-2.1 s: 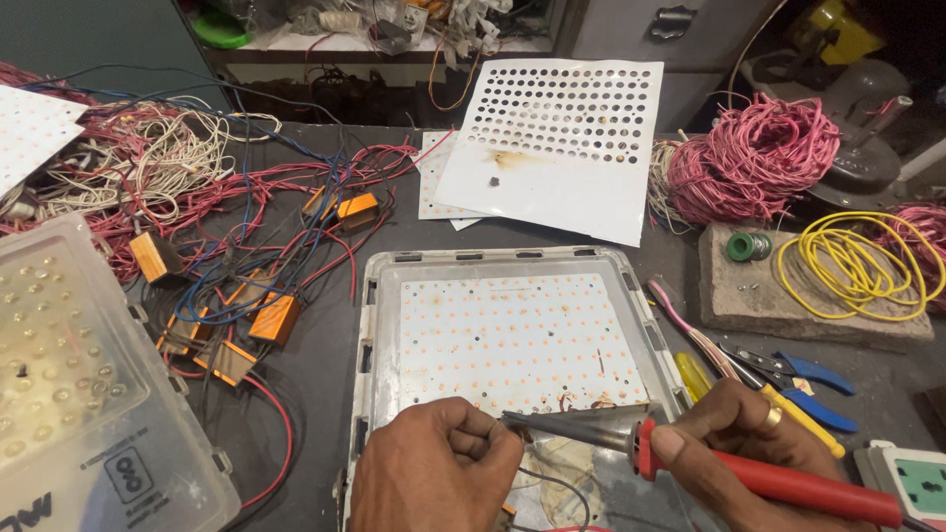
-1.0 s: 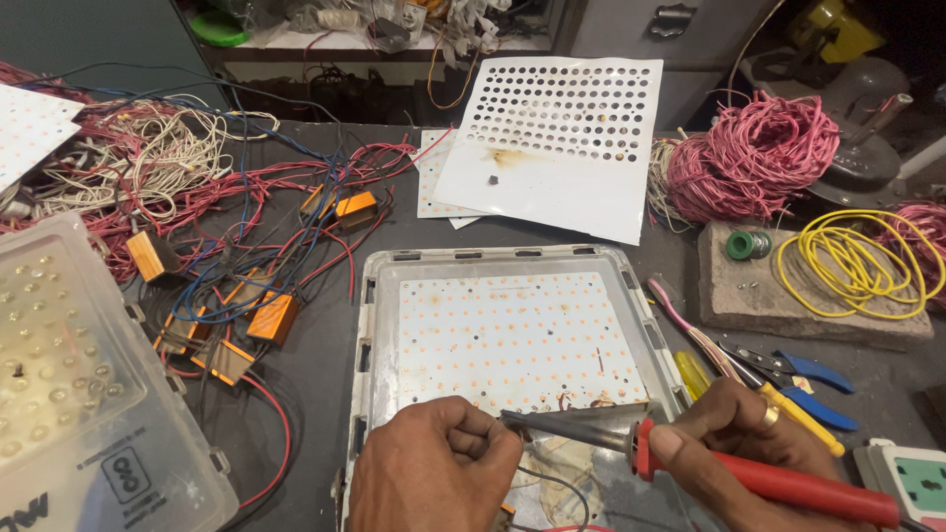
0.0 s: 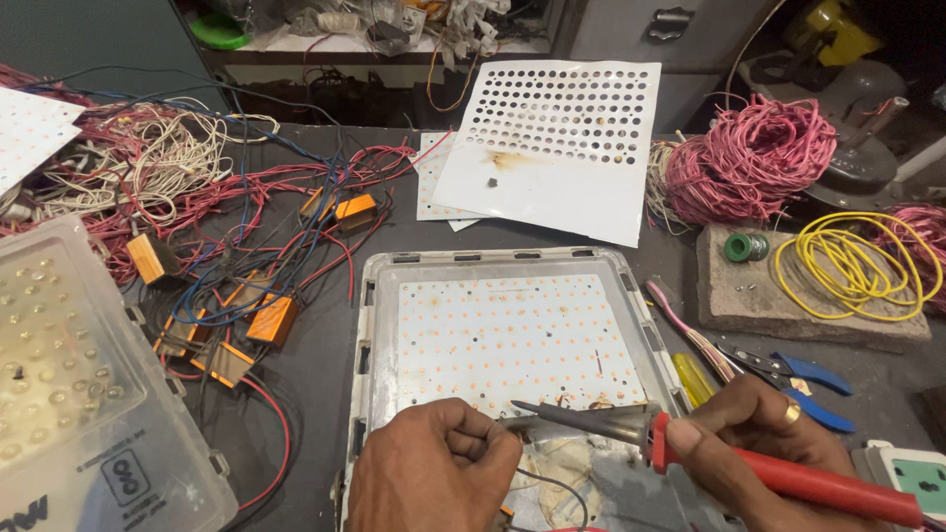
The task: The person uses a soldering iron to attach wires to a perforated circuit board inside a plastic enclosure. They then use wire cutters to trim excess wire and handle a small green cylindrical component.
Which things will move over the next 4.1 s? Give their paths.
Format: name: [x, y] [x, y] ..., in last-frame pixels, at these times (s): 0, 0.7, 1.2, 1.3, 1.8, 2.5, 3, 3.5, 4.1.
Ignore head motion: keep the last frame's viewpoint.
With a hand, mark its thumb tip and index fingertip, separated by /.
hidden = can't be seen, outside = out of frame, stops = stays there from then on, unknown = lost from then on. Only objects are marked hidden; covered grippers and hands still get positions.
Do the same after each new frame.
red-handled soldering iron: [709, 455] [713, 454] [697, 461] [695, 460] [690, 466] [689, 465] [706, 453] [742, 448] [868, 401]
left hand: [509, 444]/[492, 455] [506, 444]/[489, 457] [506, 446]/[489, 456] [507, 444]/[490, 455] [504, 444]/[487, 452] [501, 443]/[487, 454] [504, 446]/[488, 456] [509, 444]/[489, 457] [647, 527]/outside
right hand: [679, 439]/[707, 443] [687, 439]/[710, 438] [664, 442]/[698, 445] [661, 443]/[690, 447] [654, 448]/[687, 449] [659, 454]/[681, 453] [680, 438]/[705, 440] [715, 425]/[736, 434] [889, 378]/[883, 404]

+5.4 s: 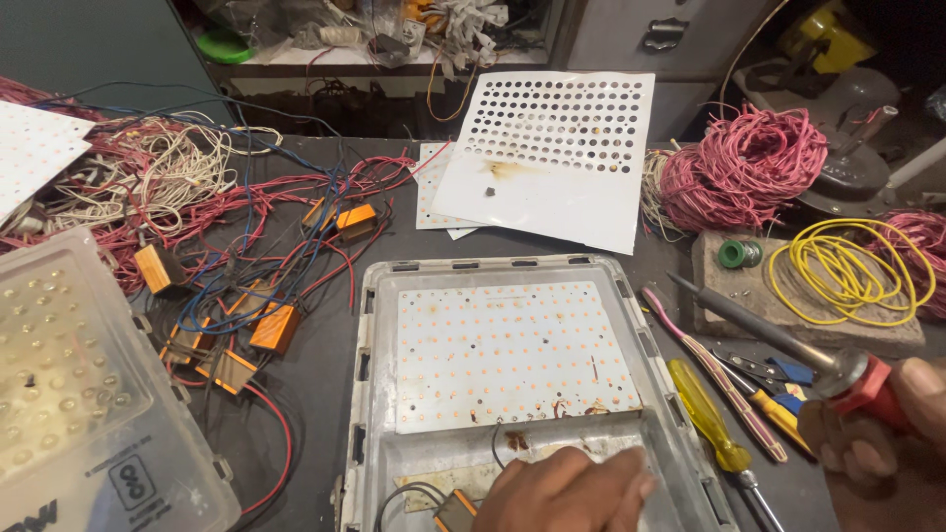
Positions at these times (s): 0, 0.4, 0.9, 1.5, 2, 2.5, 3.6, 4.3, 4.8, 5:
red-handled soldering iron: [890, 402] [856, 406] [829, 410] [822, 412] [819, 412] [815, 416] [751, 449] [720, 466] stops
red lead wire: hidden [570, 428] [539, 420] [535, 470] [529, 462] [539, 476] [543, 501] stops
left hand: [636, 493]/[631, 454] [555, 451]/[558, 395] [544, 436]/[545, 435] [535, 436]/[532, 418] [521, 421]/[519, 417] [534, 455]/[518, 457] [518, 466]/[511, 464] [520, 465]/[509, 469] [519, 471]/[509, 467] [516, 473]/[506, 469]
right hand: [913, 368]/[883, 429] [878, 375]/[839, 401] [846, 389]/[850, 409] [842, 394]/[843, 407] [830, 394]/[837, 409] [826, 393]/[838, 411] [729, 422]/[744, 427] [692, 449]/[710, 446] stops

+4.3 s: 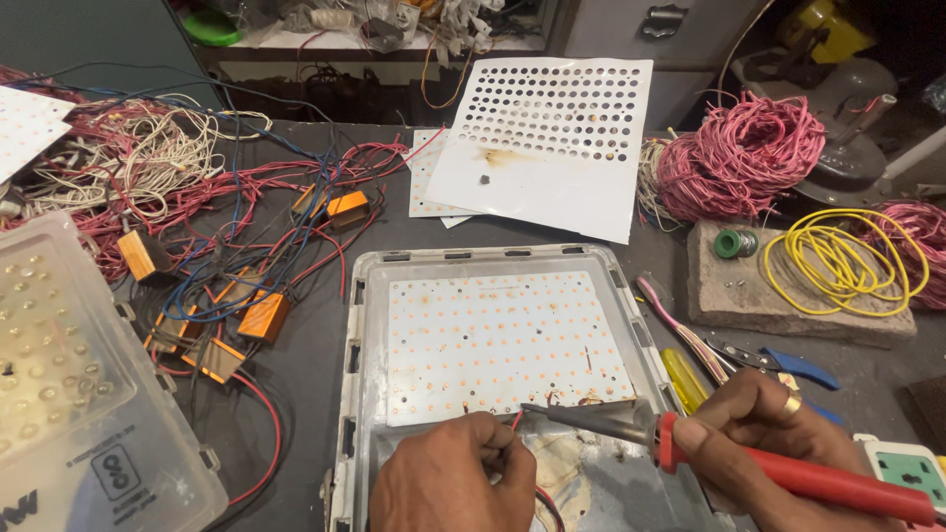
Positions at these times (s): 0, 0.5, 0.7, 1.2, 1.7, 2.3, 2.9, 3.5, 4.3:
right hand: [688, 438]/[706, 435] [684, 442]/[706, 438] [684, 441]/[704, 438] [682, 439]/[707, 438] [678, 448]/[708, 448] [684, 454]/[705, 453] [677, 454]/[707, 455] [677, 453]/[707, 454] [686, 447]/[715, 451]

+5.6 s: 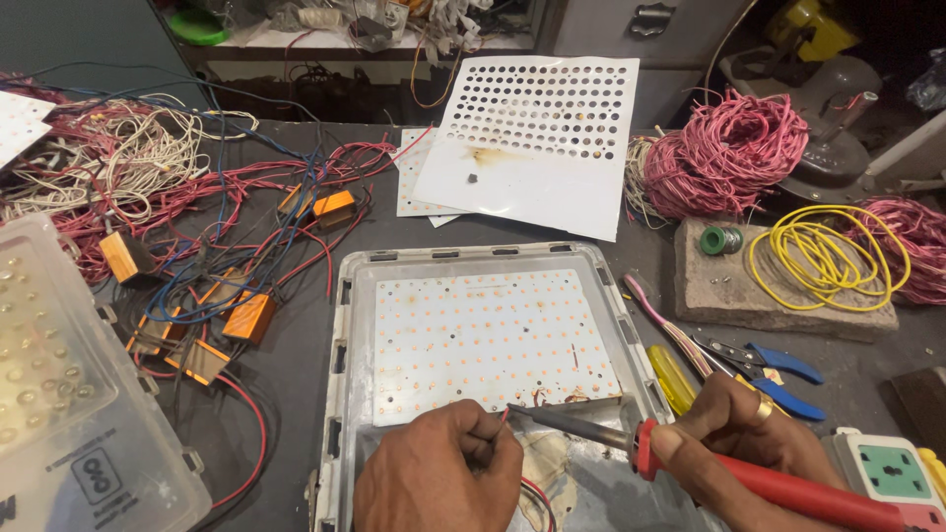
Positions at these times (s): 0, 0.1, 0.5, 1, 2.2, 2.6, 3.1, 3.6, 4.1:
red-handled soldering iron: [696, 464] [696, 464] [696, 463] [722, 448] [789, 413] [805, 414] [724, 423] [698, 433] [700, 437]
right hand: [658, 442]/[696, 446] [659, 439]/[696, 444] [657, 439]/[694, 446] [706, 436]/[718, 436] [785, 385]/[777, 421] [804, 383]/[786, 415] [706, 392]/[719, 412] [670, 407]/[685, 412] [674, 409]/[687, 424]

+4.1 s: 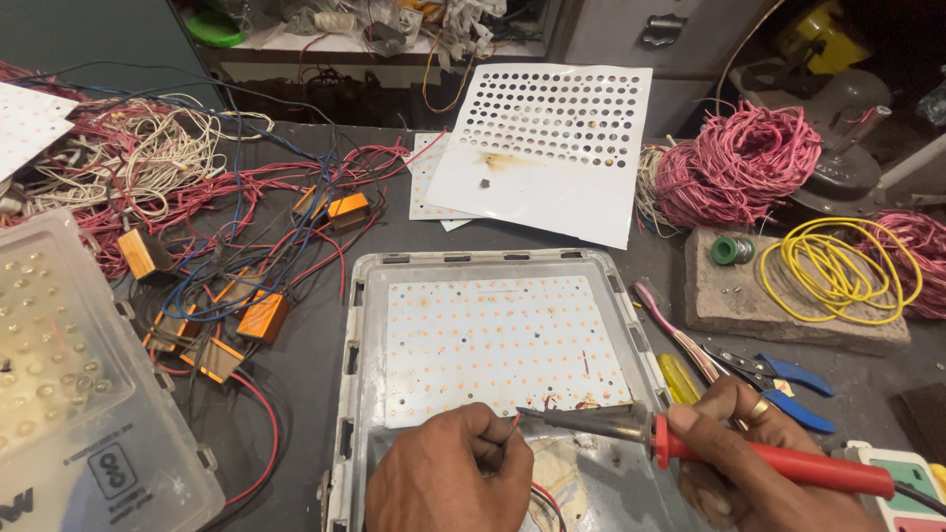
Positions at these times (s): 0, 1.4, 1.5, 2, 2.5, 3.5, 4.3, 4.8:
red-handled soldering iron: [709, 449] [704, 466] [704, 466] [703, 467] [705, 469] [739, 457] [707, 466] [843, 420]
right hand: [684, 421]/[696, 436] [668, 445]/[702, 454] [672, 448]/[703, 453] [674, 452]/[705, 454] [676, 453]/[704, 458] [715, 417]/[740, 441] [685, 439]/[703, 447] [849, 389]/[819, 418]

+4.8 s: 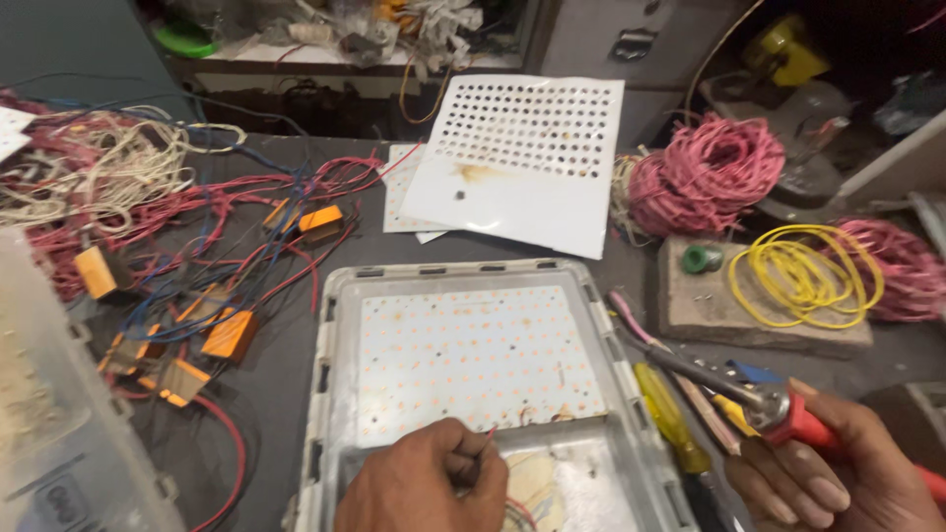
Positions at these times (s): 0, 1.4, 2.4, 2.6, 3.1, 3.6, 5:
red-handled soldering iron: [810, 429] [819, 424] [733, 460] [714, 465] [685, 473] [684, 473] [681, 480]
right hand: [814, 397]/[787, 427] [832, 391]/[841, 426] [719, 430]/[740, 449] [699, 435]/[723, 457] [660, 447]/[686, 466] [654, 445]/[688, 465] [652, 455]/[694, 464]

